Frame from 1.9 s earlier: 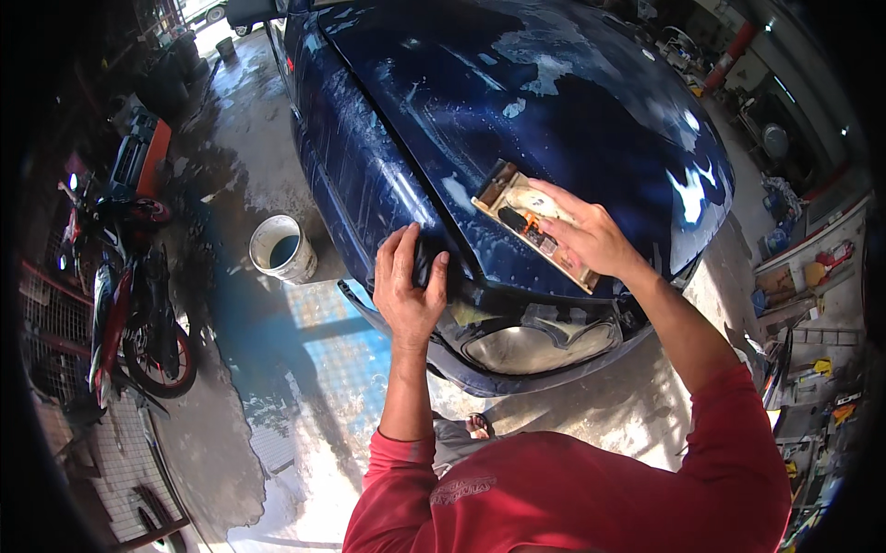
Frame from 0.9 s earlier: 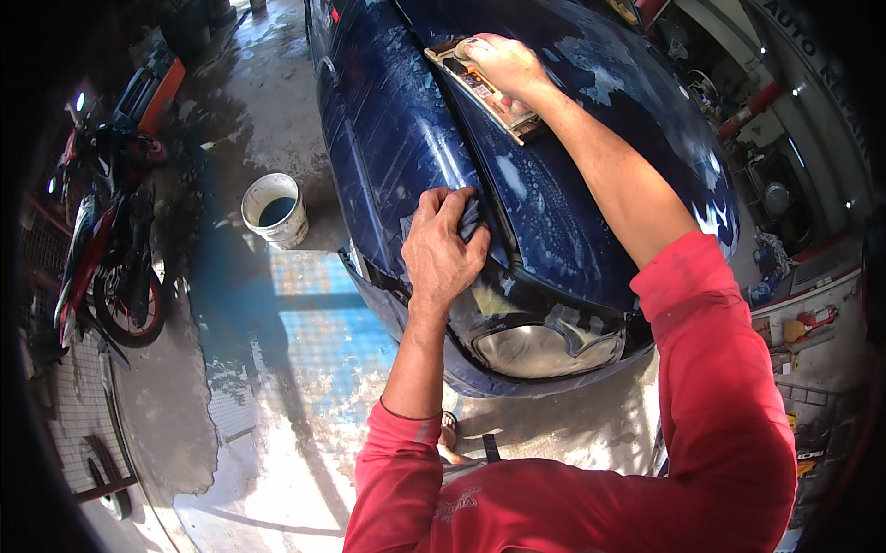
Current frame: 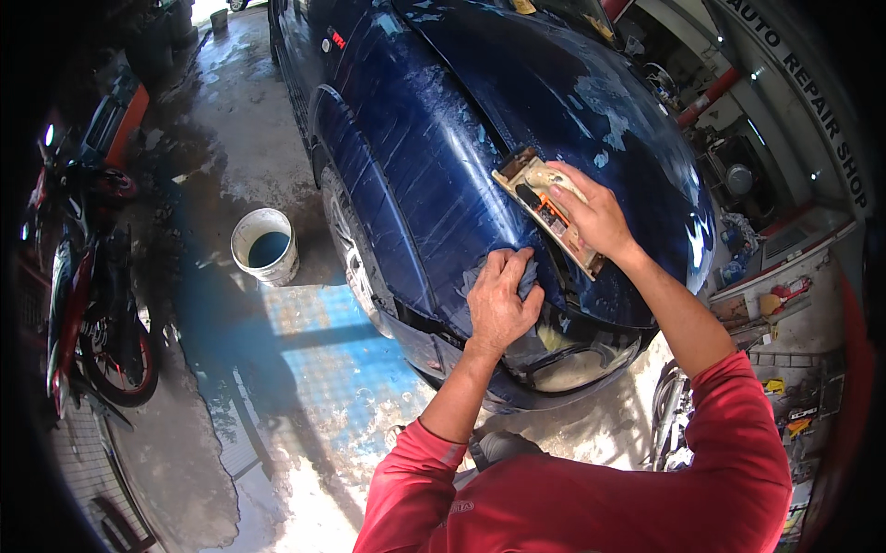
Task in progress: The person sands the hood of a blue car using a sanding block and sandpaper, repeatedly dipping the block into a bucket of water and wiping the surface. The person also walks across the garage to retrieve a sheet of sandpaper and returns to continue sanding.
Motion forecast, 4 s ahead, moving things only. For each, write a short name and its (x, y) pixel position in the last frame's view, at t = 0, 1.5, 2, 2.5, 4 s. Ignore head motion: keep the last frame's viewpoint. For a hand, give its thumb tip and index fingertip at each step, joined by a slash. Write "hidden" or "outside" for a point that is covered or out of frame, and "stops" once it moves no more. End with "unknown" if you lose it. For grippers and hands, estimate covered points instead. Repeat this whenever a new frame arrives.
sanding block with handle: (548, 210) (519, 155) (498, 114) (494, 109) (560, 212)
left hand: (534, 285)/(528, 250) (508, 272)/(496, 245) stops
right hand: (552, 185)/(546, 162) (518, 130)/(510, 121) (489, 77)/(489, 76) (487, 77)/(490, 78) (562, 191)/(557, 177)

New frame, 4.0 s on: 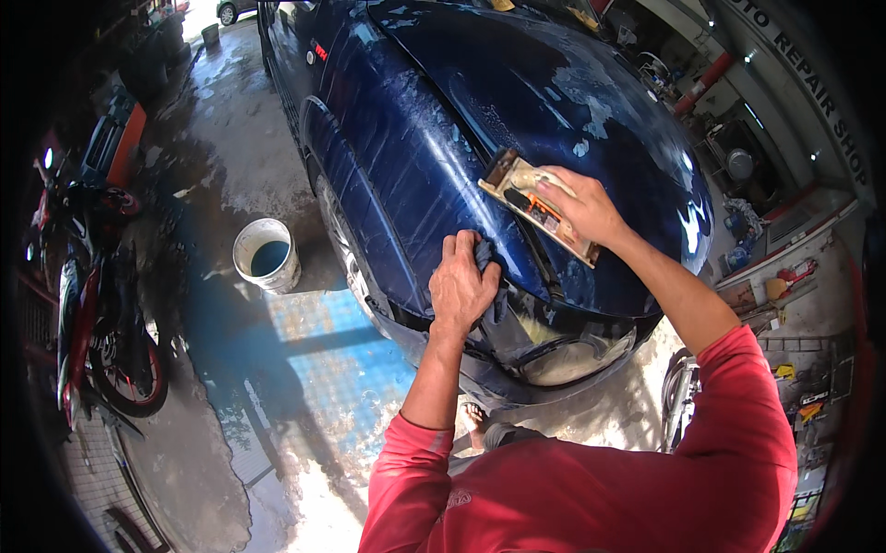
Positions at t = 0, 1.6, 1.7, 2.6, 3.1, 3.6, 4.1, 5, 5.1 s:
sanding block with handle: (539, 205) (607, 268) (606, 272) (580, 196) (624, 178) hidden hidden (628, 433) (617, 460)
dark grey rag: (480, 260) (460, 78) (420, 51) (248, 354) (243, 299) (276, 279) (285, 297) (471, 66) (488, 77)
left hand: (489, 265)/(473, 240) (462, 85)/(460, 66) (424, 53)/(417, 36) (250, 342)/(242, 337) (240, 287)/(244, 293) (278, 269)/(263, 269) (286, 296)/(283, 295) (471, 84)/(470, 49) (501, 111)/(498, 73)
right hand: (538, 183)/(535, 170) (621, 275)/(620, 256) (623, 277)/(624, 261) (589, 195)/(611, 174) (623, 146)/(624, 161) (557, 72)/(588, 81) (615, 97)/(647, 108) (650, 435)/(662, 427) (638, 461)/(648, 453)

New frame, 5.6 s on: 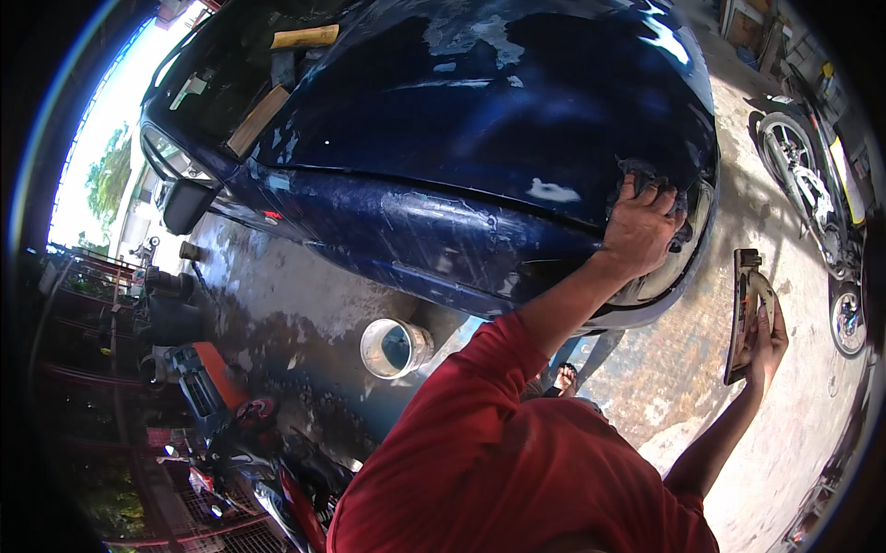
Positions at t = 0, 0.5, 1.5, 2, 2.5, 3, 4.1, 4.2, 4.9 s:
sanding block with handle: (748, 312) (801, 362) (622, 139) (520, 246) (638, 181) (638, 162) (630, 152) (595, 166) (460, 161)
dark grey rag: (651, 200) (422, 85) (673, 92) (563, 85) (532, 12) stops
left hand: (670, 235)/(679, 211) (435, 76)/(412, 66) (617, 164)/(570, 135) (503, 235)/(466, 228) (622, 180)/(598, 155) (616, 160)/(588, 141) (622, 158)/(598, 134) (562, 149)/(531, 134) (438, 137)/(402, 142)
right hand: (764, 312)/(771, 297) (820, 384)/(809, 376) (677, 132)/(618, 145) (560, 133)/(533, 94) (539, 34)/(518, 15) (541, 35)/(525, 19) (534, 30)/(526, 21) stops

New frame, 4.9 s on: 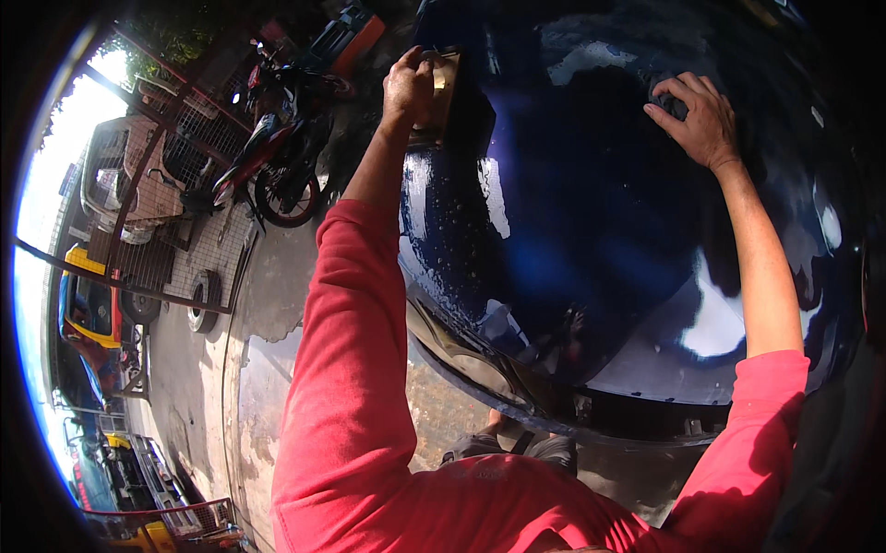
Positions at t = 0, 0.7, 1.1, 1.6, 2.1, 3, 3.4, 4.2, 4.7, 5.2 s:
sanding block with handle: (433, 97) (433, 199) (416, 144) (423, 136) (433, 129) (423, 260) (420, 230) (411, 182) (406, 207) (421, 246)
left hand: (428, 69)/(419, 52) (420, 182)/(421, 153) (413, 125)/(411, 100) (418, 114)/(417, 91) (427, 105)/(427, 83) (407, 251)/(420, 215) (414, 215)/(417, 181) (408, 177)/(418, 152) (400, 193)/(412, 169) (407, 224)/(413, 190)

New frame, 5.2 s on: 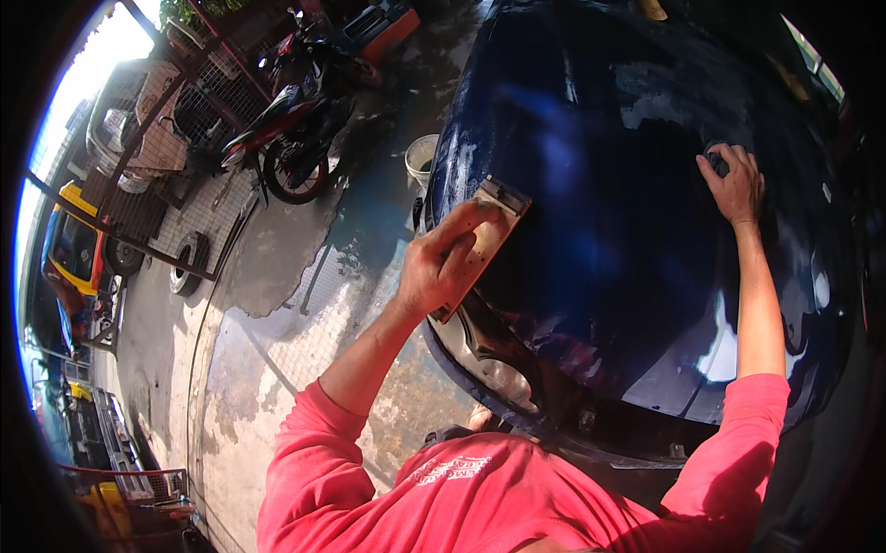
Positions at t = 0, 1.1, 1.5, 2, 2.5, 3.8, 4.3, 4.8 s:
sanding block with handle: (476, 246) (484, 257) (497, 234) (496, 180) (493, 126) (486, 238) (498, 189) (480, 157)
left hand: (467, 222)/(477, 190) (473, 234)/(480, 202) (494, 223)/(507, 192) (486, 161)/(490, 134) (493, 104)/(493, 87) (477, 212)/(480, 180) (486, 167)/(489, 139) (483, 149)/(488, 127)

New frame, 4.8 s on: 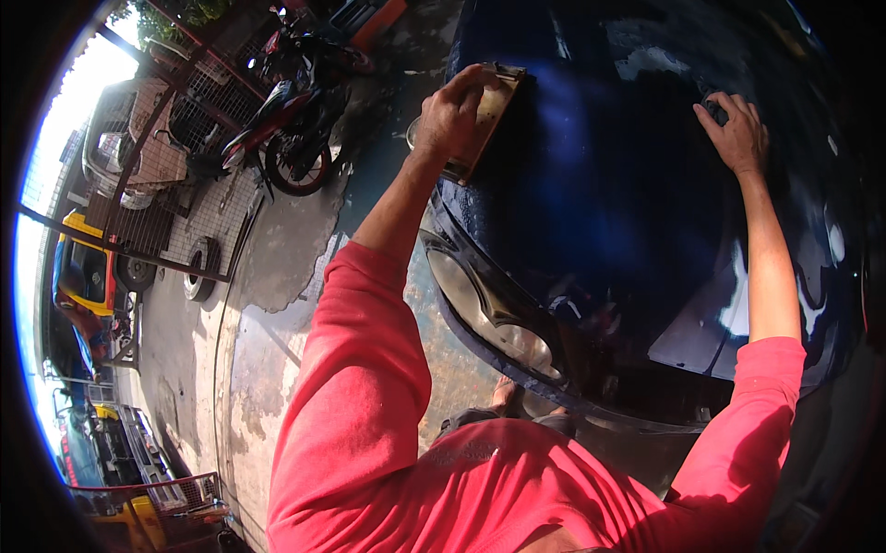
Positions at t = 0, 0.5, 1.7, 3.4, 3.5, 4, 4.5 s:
sanding block with handle: (479, 122) (491, 88) (481, 91) (475, 107) (472, 169) (495, 84) (331, 290)
dark grey rag: (714, 109) (713, 107) (708, 107) (706, 116) (706, 116) (676, 143) (544, 171)
left hand: (481, 114)/(484, 92) (488, 61)/(486, 41) (483, 65)/(481, 46) (478, 89)/(481, 67) (466, 146)/(468, 118) (502, 57)/(507, 37) (324, 283)/(334, 268)
right hand: (700, 108)/(713, 104) (698, 107)/(711, 102) (695, 107)/(709, 101) (692, 115)/(705, 110) (691, 116)/(704, 111) (642, 141)/(661, 134) (500, 164)/(512, 155)

